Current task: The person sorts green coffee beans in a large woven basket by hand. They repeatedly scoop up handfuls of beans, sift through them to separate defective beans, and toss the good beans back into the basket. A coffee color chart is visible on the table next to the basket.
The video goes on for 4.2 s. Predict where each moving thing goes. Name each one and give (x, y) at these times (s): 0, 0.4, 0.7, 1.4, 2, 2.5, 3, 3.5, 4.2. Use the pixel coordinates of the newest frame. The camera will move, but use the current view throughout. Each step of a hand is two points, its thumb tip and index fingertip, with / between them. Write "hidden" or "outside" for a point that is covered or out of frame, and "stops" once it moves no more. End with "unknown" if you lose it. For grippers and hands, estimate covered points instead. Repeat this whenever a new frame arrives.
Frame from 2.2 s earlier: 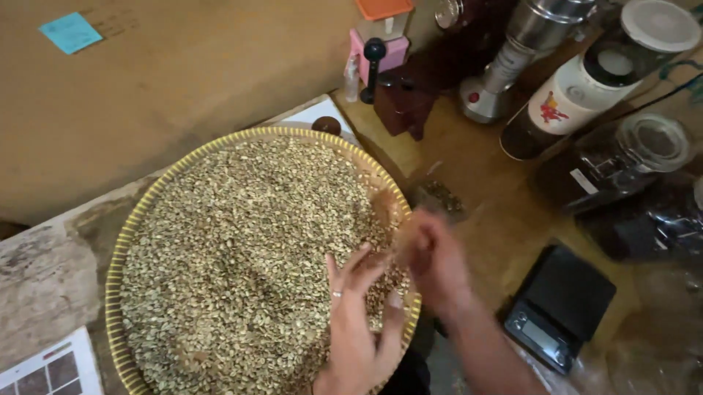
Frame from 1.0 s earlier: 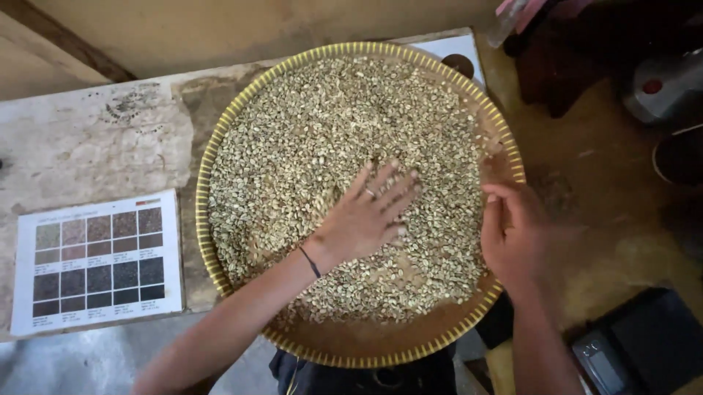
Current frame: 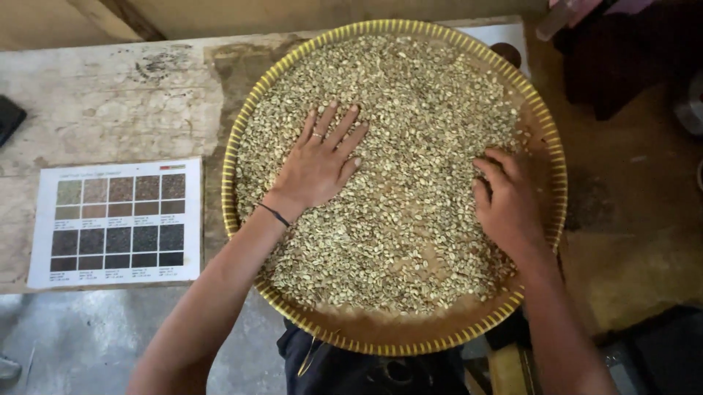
left hand: (361, 157)/(369, 126) (358, 172)/(363, 137) (369, 189)/(371, 153) (301, 181)/(302, 145) (362, 228)/(367, 216) (311, 176)/(319, 163) (352, 160)/(364, 153) (356, 162)/(358, 156) (369, 145)/(370, 144)
right hand: (475, 180)/(476, 159) (468, 176)/(468, 155) (434, 158)/(427, 144) (396, 160)/(397, 154) (398, 158)/(398, 155) (410, 146)/(408, 146) (413, 146)/(417, 144) (420, 132)/(426, 129) (429, 124)/(425, 118)

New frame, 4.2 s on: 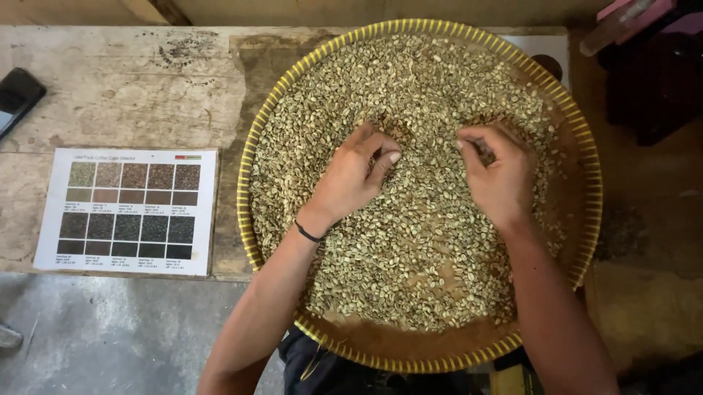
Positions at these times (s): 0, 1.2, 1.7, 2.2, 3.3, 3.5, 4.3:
green coffee beans: (404, 181) (403, 183) (416, 195) (418, 196) (409, 190) stops
left hand: (397, 156)/(398, 155) (413, 166)/(404, 173) (429, 192)/(432, 178) (446, 206)/(454, 177) (433, 195)/(444, 170) (432, 189)/(443, 172) (428, 185)/(436, 179)
right hand: (462, 139)/(459, 133) (444, 156)/(437, 155) outside outside (482, 168)/(479, 161) (446, 181)/(443, 177) (441, 184)/(433, 186)

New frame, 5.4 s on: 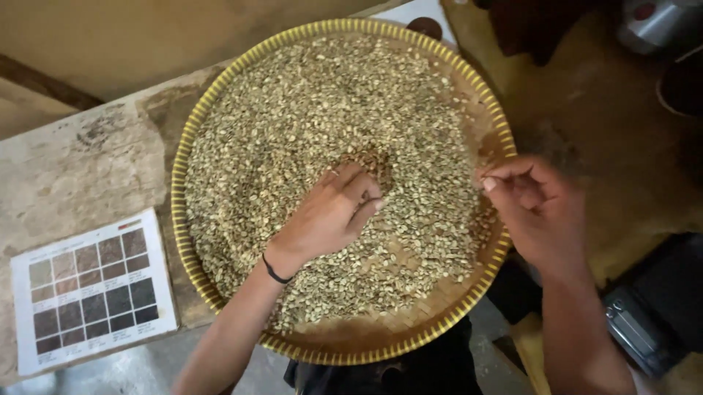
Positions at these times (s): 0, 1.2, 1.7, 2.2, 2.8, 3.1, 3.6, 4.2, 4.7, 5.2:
green coffee beans: (332, 176) (349, 179) (317, 183) (304, 184) (306, 188) (313, 190) (305, 187) (300, 191) (298, 184) (307, 184)
left hand: (378, 204)/(378, 202) (415, 199)/(430, 189) (287, 259)/(302, 248) (237, 260)/(246, 243) (239, 270)/(250, 257) (283, 282)/(291, 277) (331, 337)/(345, 329) (259, 231)/(273, 211) (264, 272)/(279, 254) (295, 238)/(323, 223)
right hand: (485, 183)/(491, 180) (501, 193)/(488, 182) (390, 254)/(383, 261) (309, 286)/(299, 286) (353, 118)/(345, 98) (356, 128)/(343, 122) (350, 273)/(354, 279) (337, 276)/(310, 272) (361, 175)/(350, 179) (363, 241)/(349, 241)

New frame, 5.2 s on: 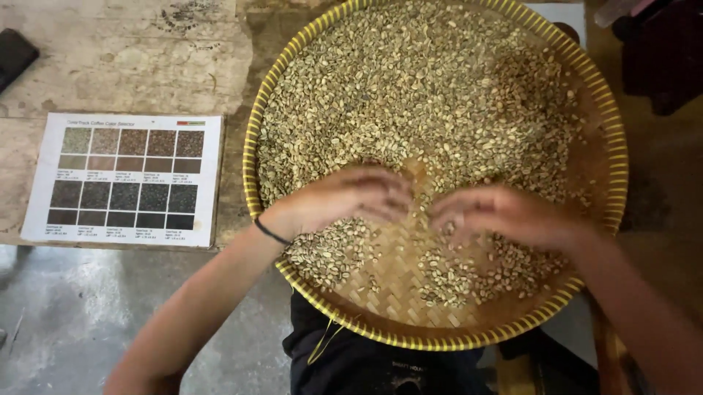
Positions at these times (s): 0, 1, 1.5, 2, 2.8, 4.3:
left hand: (395, 192)/(416, 189) (298, 121)/(315, 102) (332, 126)/(342, 91) (376, 138)/(381, 134) (484, 228)/(498, 169) (345, 99)/(347, 96)
right hand: (454, 221)/(430, 218) (521, 105)/(514, 90) (519, 97)/(517, 86) (508, 105)/(502, 97) (524, 95)/(519, 88) (448, 89)/(437, 83)

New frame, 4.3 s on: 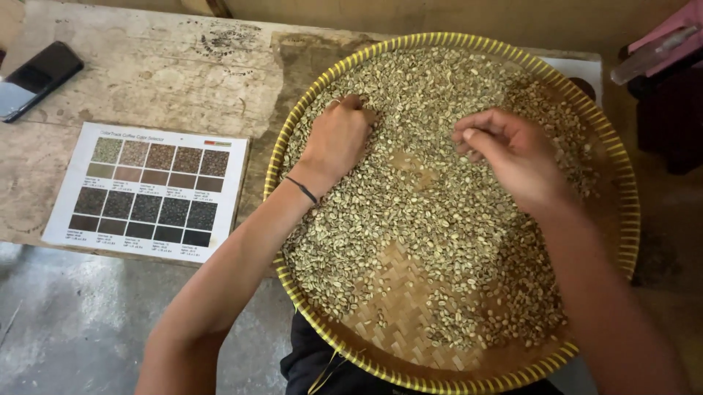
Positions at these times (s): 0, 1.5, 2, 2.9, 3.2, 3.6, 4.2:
left hand: (366, 134)/(369, 131) (402, 101)/(401, 109) (413, 143)/(421, 139) (416, 139)/(410, 136) (418, 138)/(416, 133) (422, 133)/(430, 130) (412, 134)/(428, 134)
right hand: (468, 139)/(458, 132) (439, 161)/(437, 156) (476, 136)/(478, 127) (464, 142)/(461, 137) (456, 144)/(453, 139) (447, 144)/(445, 139) (449, 146)/(442, 151)

